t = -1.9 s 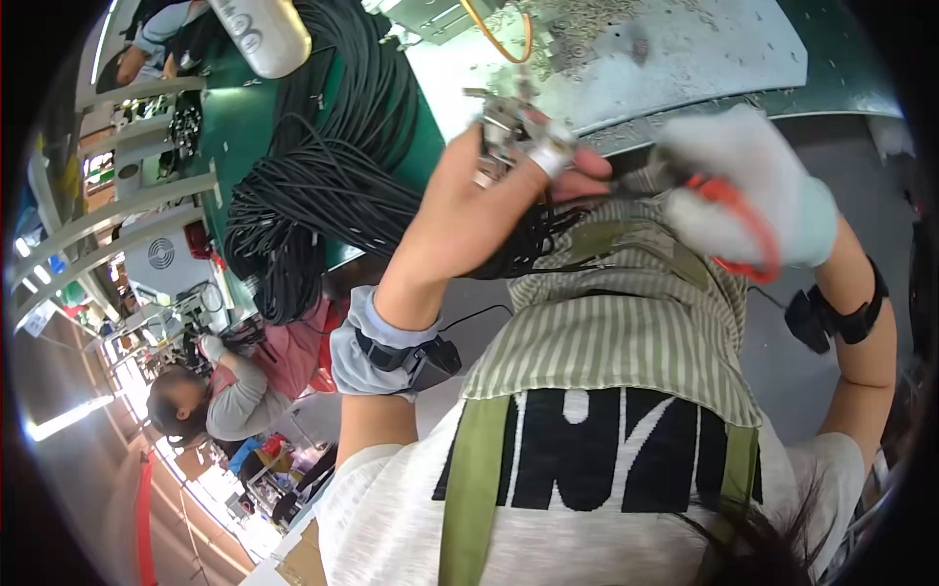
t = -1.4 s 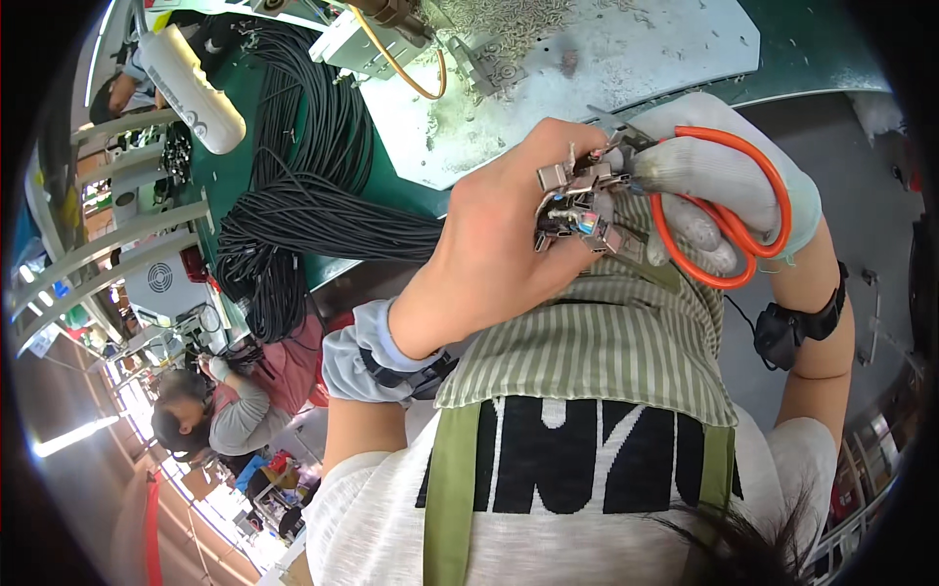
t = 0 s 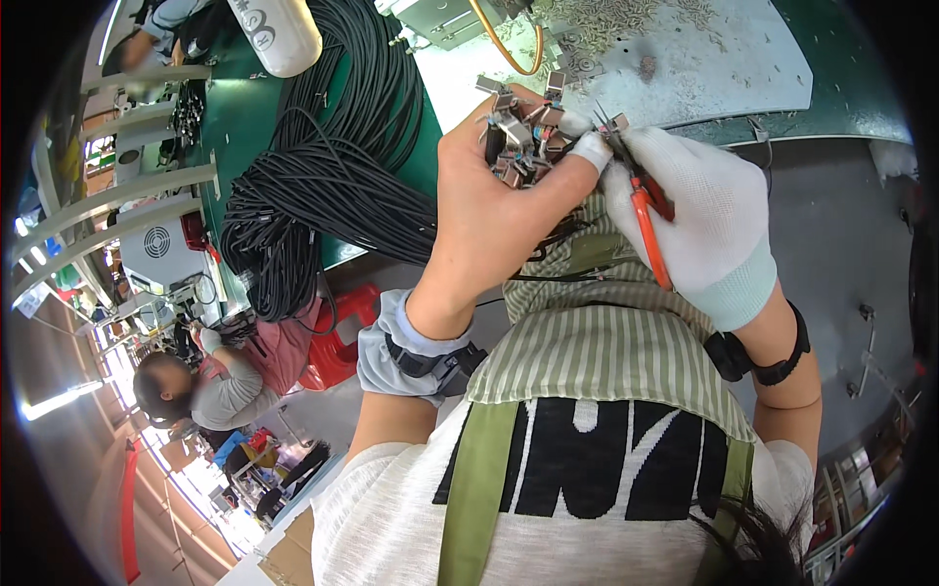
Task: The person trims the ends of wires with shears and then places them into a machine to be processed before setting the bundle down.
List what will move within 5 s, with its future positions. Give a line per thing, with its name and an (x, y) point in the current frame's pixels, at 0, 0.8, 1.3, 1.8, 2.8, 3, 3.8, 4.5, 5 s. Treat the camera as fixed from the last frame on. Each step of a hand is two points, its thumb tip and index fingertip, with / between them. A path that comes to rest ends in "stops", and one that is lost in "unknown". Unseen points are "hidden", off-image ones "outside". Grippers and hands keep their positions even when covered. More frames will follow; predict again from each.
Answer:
orange-handled shears: (640, 198) (616, 45) (617, 53) (619, 49) (700, 168) (693, 164) (641, 205) (689, 141) (624, 51)
bundle of black cables with metal connectors: (359, 198) (349, 154) (349, 152) (346, 158) (361, 180) (356, 182) (352, 195) (338, 185) (343, 169)
left hand: (594, 152)/(566, 125) (530, 55)/(522, 60) (533, 67)/(532, 73) (533, 60)/(538, 67) (584, 190)/(578, 154) (590, 181)/(576, 146) (575, 161)/(553, 130) (498, 91)/(483, 101) (546, 63)/(531, 63)
right hand: (619, 160)/(639, 158) (569, 21)/(598, 55) (567, 31)/(592, 63) (569, 28)/(595, 60) (662, 149)/(649, 159) (650, 141)/(645, 144) (609, 171)/(630, 165) (652, 111)/(670, 145) (570, 26)/(601, 60)

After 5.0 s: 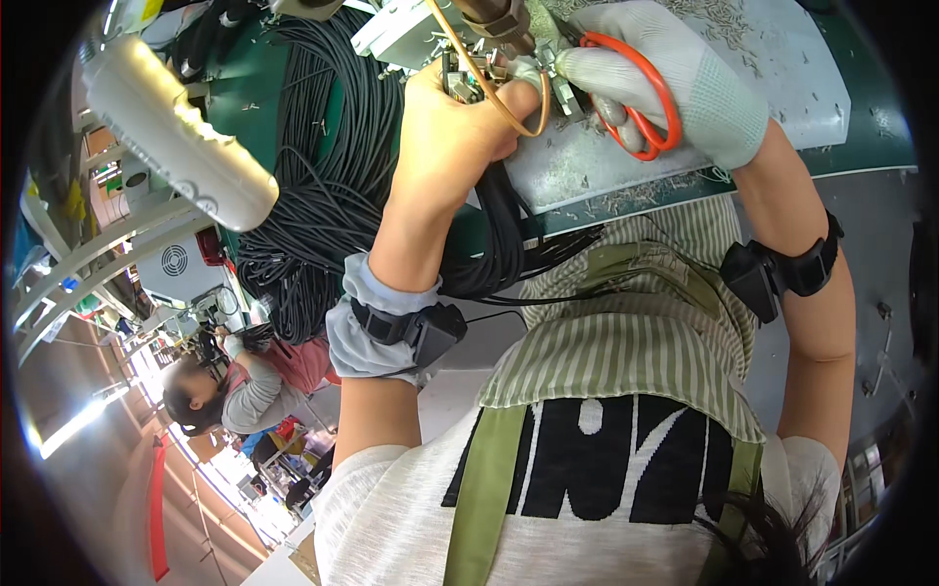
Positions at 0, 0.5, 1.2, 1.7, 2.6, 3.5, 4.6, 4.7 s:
orange-handled shears: (616, 81) (646, 114) (627, 92) (625, 158) (593, 147) (594, 193) (528, 49) (519, 36)
bundle of black cables with metal connectors: (337, 227) (347, 256) (336, 241) (294, 231) (265, 237) (298, 225) (285, 177) (285, 171)
left hand: (534, 94)/(518, 94) (551, 137)/(537, 117) (526, 121)/(531, 110) (527, 201)/(521, 170) (556, 230)/(534, 183) (514, 173)/(502, 157) (434, 71)/(428, 81) (438, 70)/(430, 79)
right hand: (554, 59)/(592, 91) (574, 114)/(617, 140) (574, 80)/(606, 107) (573, 143)/(555, 116) (548, 123)/(541, 146) (543, 177)/(534, 154) (485, 36)/(514, 65) (471, 32)/(504, 61)

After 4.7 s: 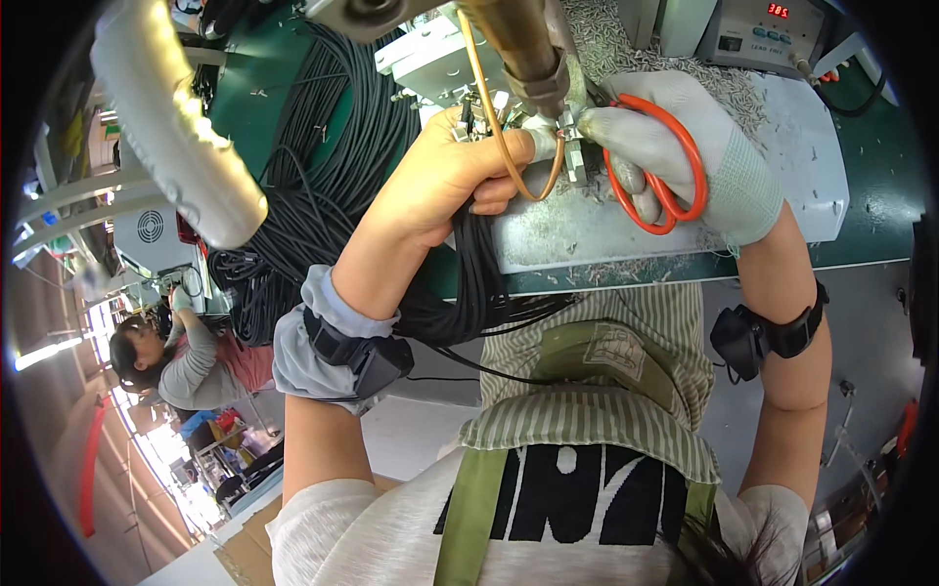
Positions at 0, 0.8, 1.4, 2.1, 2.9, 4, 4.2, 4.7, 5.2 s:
orange-handled shears: (646, 144) (640, 142) (704, 209) (686, 356) (677, 367) (687, 409) (658, 409) (637, 382) (646, 388)
bundle of black cables with metal connectors: (315, 227) (330, 224) (324, 252) (347, 288) (341, 315) (358, 318) (359, 353) (342, 326) (353, 324)
left hand: (532, 148)/(520, 157) (559, 150)/(546, 122) (506, 165)/(505, 166) (592, 334)/(611, 310) (586, 341)/(585, 312) (573, 384)/(615, 385) (579, 400)/(593, 380) (592, 338)/(579, 313) (600, 316)/(586, 280)
right hand: (591, 119)/(615, 165) (584, 132)/(608, 167) (653, 202)/(658, 215) (656, 346)/(659, 361) (639, 351)/(652, 329) (643, 393)/(640, 411) (615, 388)/(625, 347) (629, 358)/(636, 338) (613, 369)/(626, 353)

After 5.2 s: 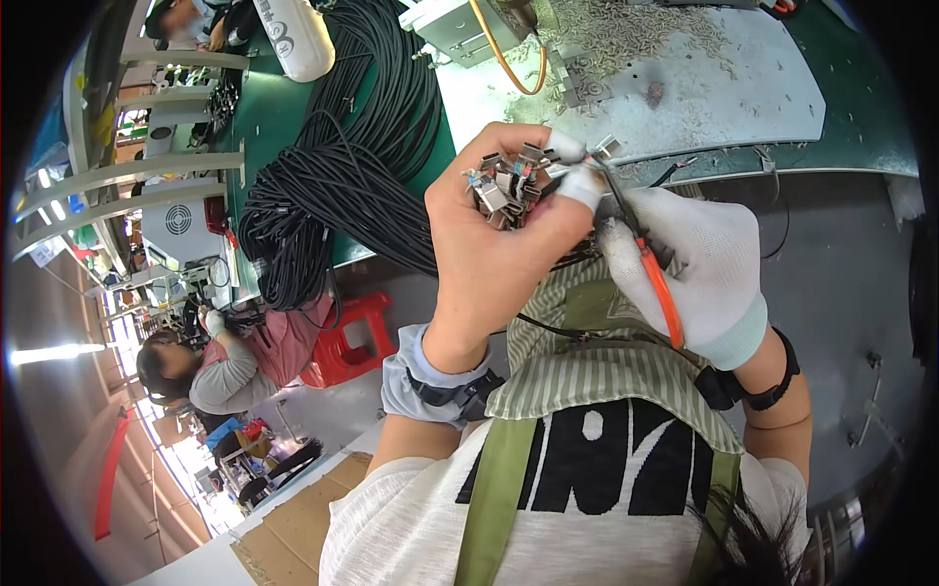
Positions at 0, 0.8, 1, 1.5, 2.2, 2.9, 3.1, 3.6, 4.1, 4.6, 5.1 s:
orange-handled shears: (647, 256) (643, 243) (677, 144) (618, 75) (617, 76) (682, 129) (729, 183) (672, 210) (663, 227) (654, 251) (646, 232)
bundle of black cables with metal connectors: (359, 202) (357, 198) (346, 187) (342, 162) (356, 149) (347, 179) (355, 184) (366, 197) stops
left hand: (585, 181)/(565, 149) (561, 177)/(548, 174) (502, 111)/(493, 123) (532, 80)/(517, 86) (541, 78)/(535, 67) (489, 86)/(498, 96) (543, 171)/(536, 167) (589, 218)/(579, 199) (581, 182)/(557, 168) (593, 192)/(574, 169) (589, 183)/(571, 169)
right hand: (610, 240)/(619, 222) (601, 225)/(605, 231) (631, 102)/(638, 135) (568, 60)/(591, 79) (573, 66)/(599, 95) (638, 104)/(647, 112) (686, 137)/(700, 145) (625, 187)/(636, 186) (638, 222)/(641, 191) (627, 245)/(642, 233) (612, 212)/(623, 214)

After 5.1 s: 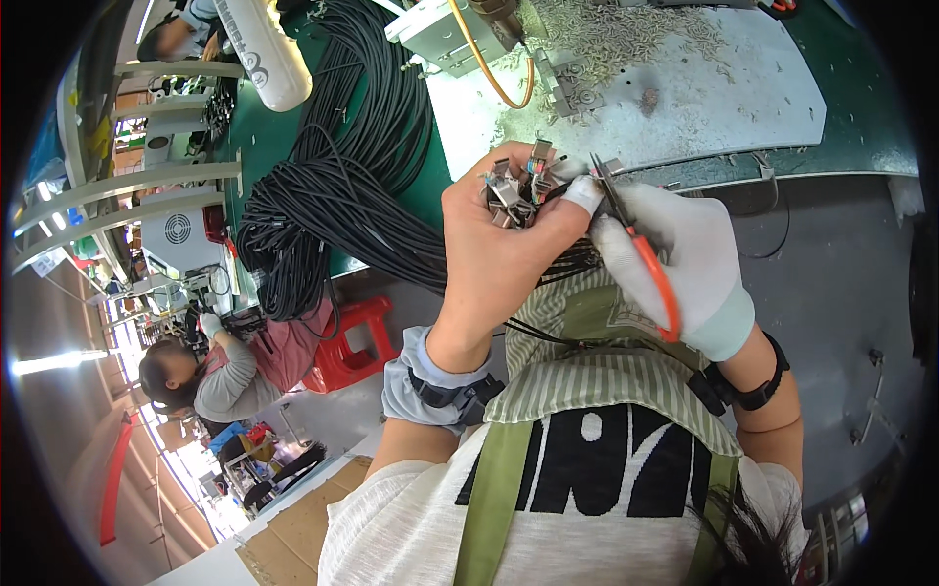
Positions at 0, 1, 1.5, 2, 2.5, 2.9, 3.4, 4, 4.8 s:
orange-handled shears: (637, 246) (611, 78) (613, 78) (642, 108) (672, 230) (675, 235) (655, 244) (667, 272) (657, 268)
bundle of black cables with metal connectors: (355, 212) (337, 174) (334, 172) (333, 201) (353, 222) (345, 223) (349, 219) (351, 222) (357, 221)
left hand: (578, 196)/(560, 183) (528, 96)/(518, 94) (530, 96)/(519, 93) (506, 82)/(510, 91) (583, 231)/(591, 199) (572, 224)/(578, 192) (574, 209)/(560, 184) (586, 217)/(570, 191) (591, 213)/(570, 201)
right hand: (602, 227)/(614, 228) (559, 65)/(587, 89) (557, 62)/(583, 84) (618, 85)/(640, 108) (633, 208)/(649, 229) (636, 210)/(653, 210) (645, 208)/(646, 172) (625, 278)/(636, 247) (648, 248)/(657, 216)

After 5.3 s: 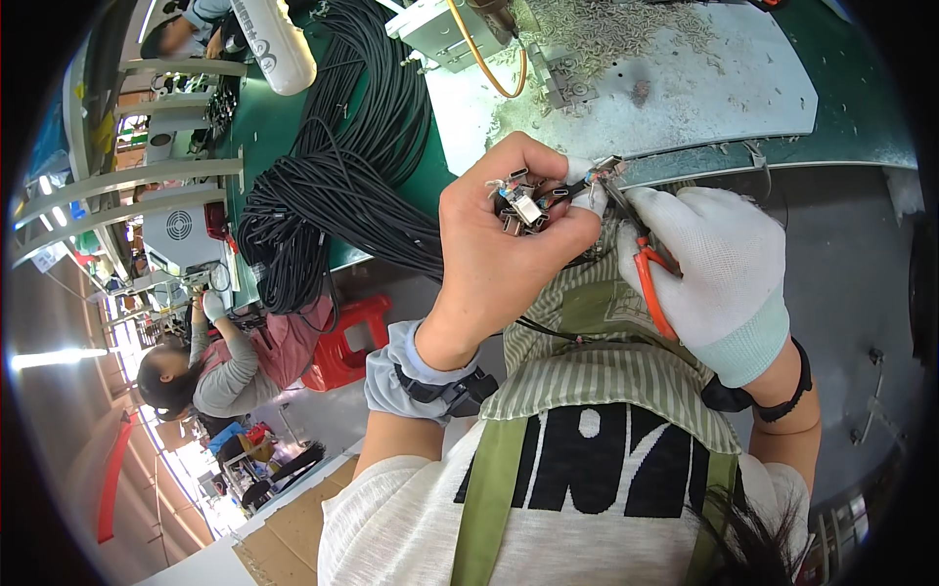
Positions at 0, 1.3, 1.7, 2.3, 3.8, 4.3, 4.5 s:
orange-handled shears: (647, 256) (652, 255) (650, 254) (653, 258) (605, 72) stops
bundle of black cables with metal connectors: hidden (358, 206) (356, 205) (355, 209) (330, 167) stops
right hand: (641, 241)/(652, 214) (650, 240)/(662, 219) (654, 243)/(653, 201) (635, 239)/(645, 220) (551, 59)/(582, 85) (549, 65)/(573, 88) (552, 64)/(572, 88)

